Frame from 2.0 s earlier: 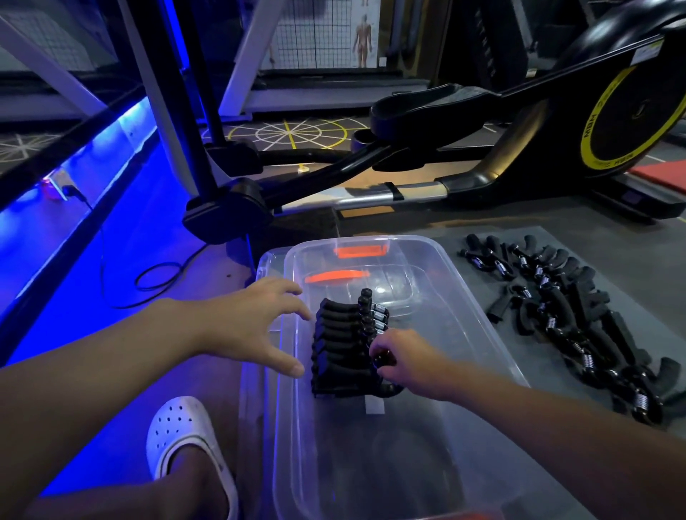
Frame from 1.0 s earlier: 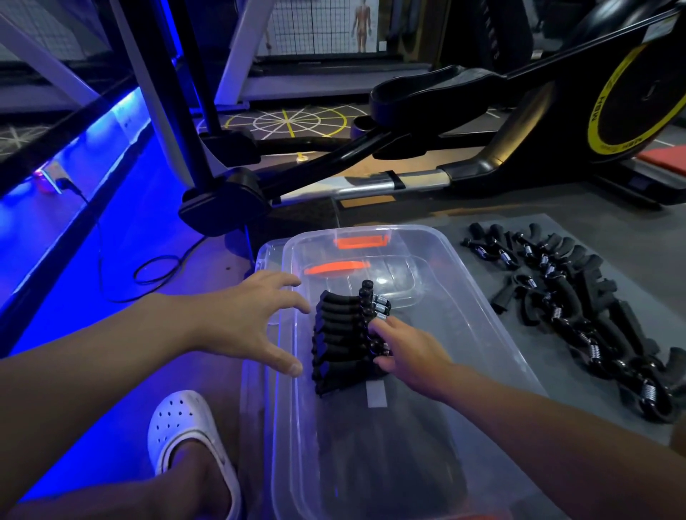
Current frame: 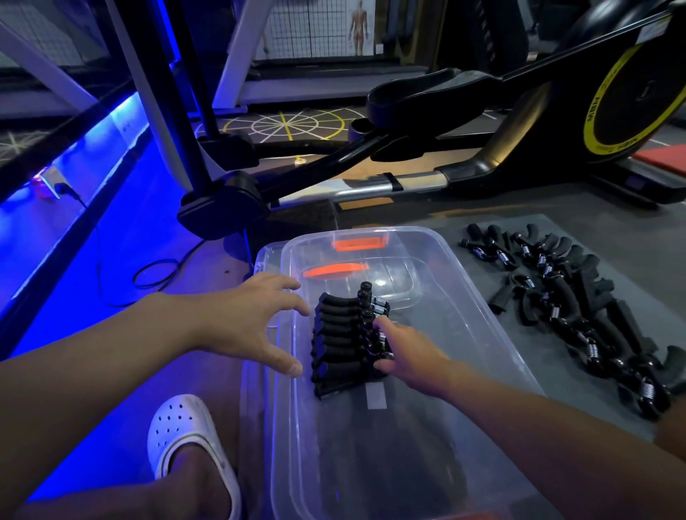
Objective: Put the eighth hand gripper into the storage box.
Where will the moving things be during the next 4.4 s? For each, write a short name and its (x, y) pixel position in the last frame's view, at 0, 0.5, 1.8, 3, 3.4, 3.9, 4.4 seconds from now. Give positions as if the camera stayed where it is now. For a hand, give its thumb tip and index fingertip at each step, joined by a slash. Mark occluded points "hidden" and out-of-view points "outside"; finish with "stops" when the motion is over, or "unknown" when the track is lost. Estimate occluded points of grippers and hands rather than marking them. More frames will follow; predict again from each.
black hand gripper: (514, 295) hidden (506, 329) (485, 316) (488, 300) (524, 232) (444, 265)
left hand: (301, 371)/(317, 311) (394, 280)/(378, 281) (502, 315)/(477, 284) (505, 316)/(476, 285) (486, 313)/(477, 285) (477, 260)/(470, 263) (389, 257)/(389, 239)
right hand: (376, 362)/(375, 331) (444, 271)/(441, 255) (484, 308)/(486, 299) (483, 343)/(502, 306) (489, 333)/(509, 294) (536, 277)/(556, 207) (478, 314)/(480, 219)

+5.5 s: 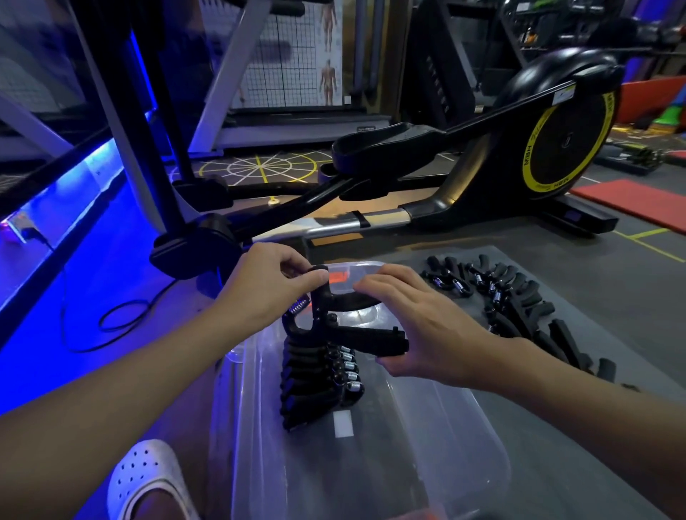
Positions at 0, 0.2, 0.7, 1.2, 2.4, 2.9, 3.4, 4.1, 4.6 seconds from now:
black hand gripper: (338, 318) (340, 324) (339, 319) (346, 327) (335, 380) (320, 415) (316, 416) stops
left hand: (331, 272)/(318, 279) (334, 278)/(316, 289) (335, 286)/(347, 277) (344, 300)/(355, 277) (301, 337)/(297, 341) (270, 380)/(275, 348) (273, 385)/(280, 349) (273, 385)/(279, 352) (268, 401)/(280, 359)
right hand: (375, 359)/(353, 282) (376, 365)/(347, 295) (377, 296)/(373, 260) (382, 301)/(371, 296) (367, 364)/(360, 350) (354, 396)/(344, 383) (353, 402)/(346, 392) (346, 406)/(340, 374) (343, 407)/(334, 374)

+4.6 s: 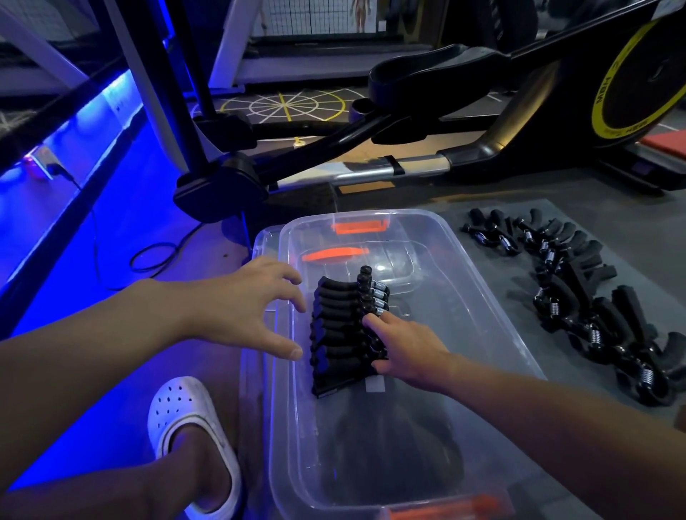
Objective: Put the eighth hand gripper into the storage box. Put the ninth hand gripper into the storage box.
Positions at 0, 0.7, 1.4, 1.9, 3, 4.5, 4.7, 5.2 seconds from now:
black hand gripper: (605, 328) (605, 328) (605, 328) (605, 328) (606, 313) (603, 316) (623, 296) (598, 245)
left hand: (304, 357)/(314, 312) (300, 365)/(314, 308) (299, 365)/(313, 309) (298, 364)/(313, 308) (543, 330)/(509, 279) (533, 332)/(508, 288) (542, 324)/(512, 282) (496, 241)/(492, 206)
right hand: (376, 363)/(368, 329) (370, 366)/(368, 307) (368, 368)/(366, 303) (370, 369)/(370, 301) (577, 322)/(582, 304) (608, 304)/(622, 296) (614, 272)/(624, 260) (583, 201)/(627, 140)

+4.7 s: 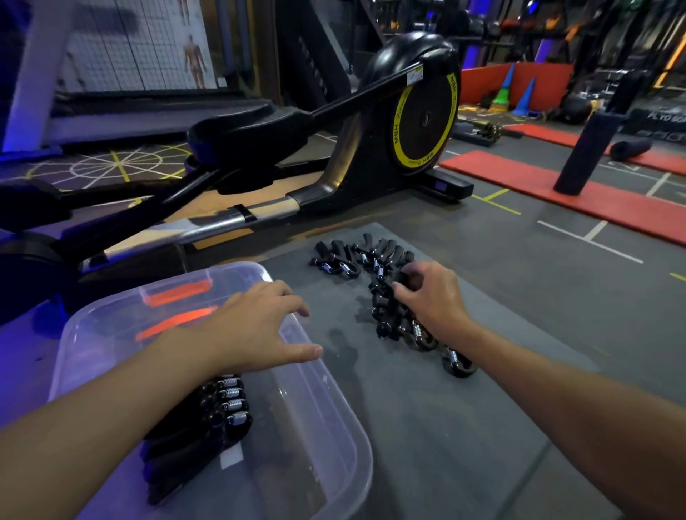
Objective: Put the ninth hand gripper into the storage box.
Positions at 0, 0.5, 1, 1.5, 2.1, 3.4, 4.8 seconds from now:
black hand gripper: (394, 303) (302, 288) (134, 345) (92, 363) (135, 373) (170, 483) (171, 487)
left hand: (324, 351)/(313, 316) (256, 293)/(254, 260) (150, 301)/(154, 253) (103, 310)/(112, 290) (124, 345)/(125, 302) (101, 417)/(111, 408) (76, 488)/(112, 412)
right hand: (393, 283)/(400, 271) (323, 242)/(332, 193) (203, 278)/(202, 220) (204, 315)/(203, 286) (228, 322)/(216, 312) (234, 424)/(216, 421) (225, 438)/(209, 418)

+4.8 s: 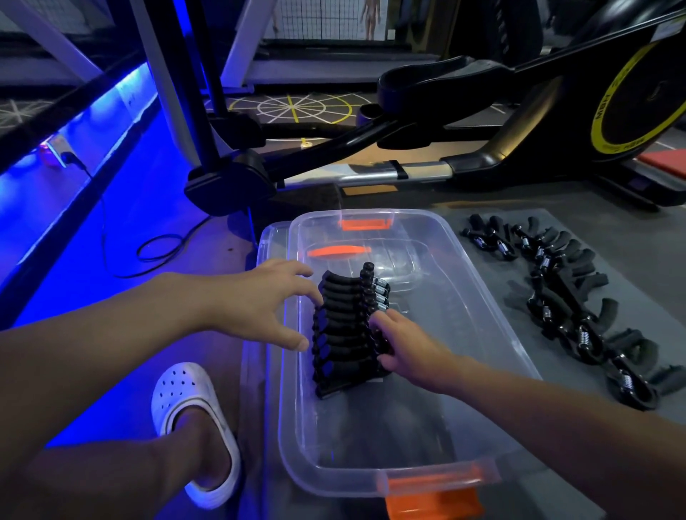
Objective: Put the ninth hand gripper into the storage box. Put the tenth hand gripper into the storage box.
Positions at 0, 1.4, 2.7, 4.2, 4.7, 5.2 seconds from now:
black hand gripper: (641, 382) (641, 382) (684, 375) (653, 319) (529, 240) (374, 266)
left hand: (311, 343)/(331, 300) (305, 355)/(325, 300) (572, 357)/(540, 316) (571, 318)/(534, 312) (455, 244)/(445, 221) (320, 256)/(337, 219)
right hand: (383, 357)/(374, 336) (372, 358)/(384, 331) (589, 343)/(589, 345) (599, 325)/(631, 307) (492, 281)/(490, 246) (402, 303)/(380, 271)

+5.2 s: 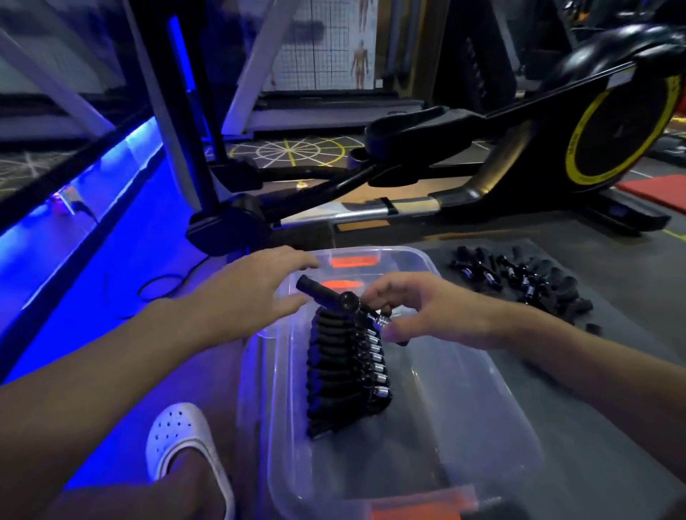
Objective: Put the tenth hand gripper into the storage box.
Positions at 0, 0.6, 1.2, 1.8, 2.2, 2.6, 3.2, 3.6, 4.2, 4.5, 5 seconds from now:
black hand gripper: (348, 306) (376, 316) (378, 328) (370, 378) (357, 416) (346, 423) stops
left hand: (307, 295)/(322, 261) (337, 300)/(341, 294) (350, 306)/(347, 302) (322, 339)/(328, 327) (314, 362)/(321, 333) (296, 389)/(312, 333) (297, 391)/(313, 335) (298, 390)/(313, 337) (296, 394)/(310, 342) (291, 399)/(310, 326) (288, 402)/(311, 323)
right hand: (382, 337)/(362, 308) (407, 333)/(388, 313) (399, 321)/(395, 308) (405, 359)/(395, 349) (389, 397)/(375, 386) (383, 406)/(373, 392) (378, 408)/(371, 394) (373, 416)/(361, 379) (369, 410)/(365, 377) (364, 414)/(359, 363) (365, 412)/(360, 362)

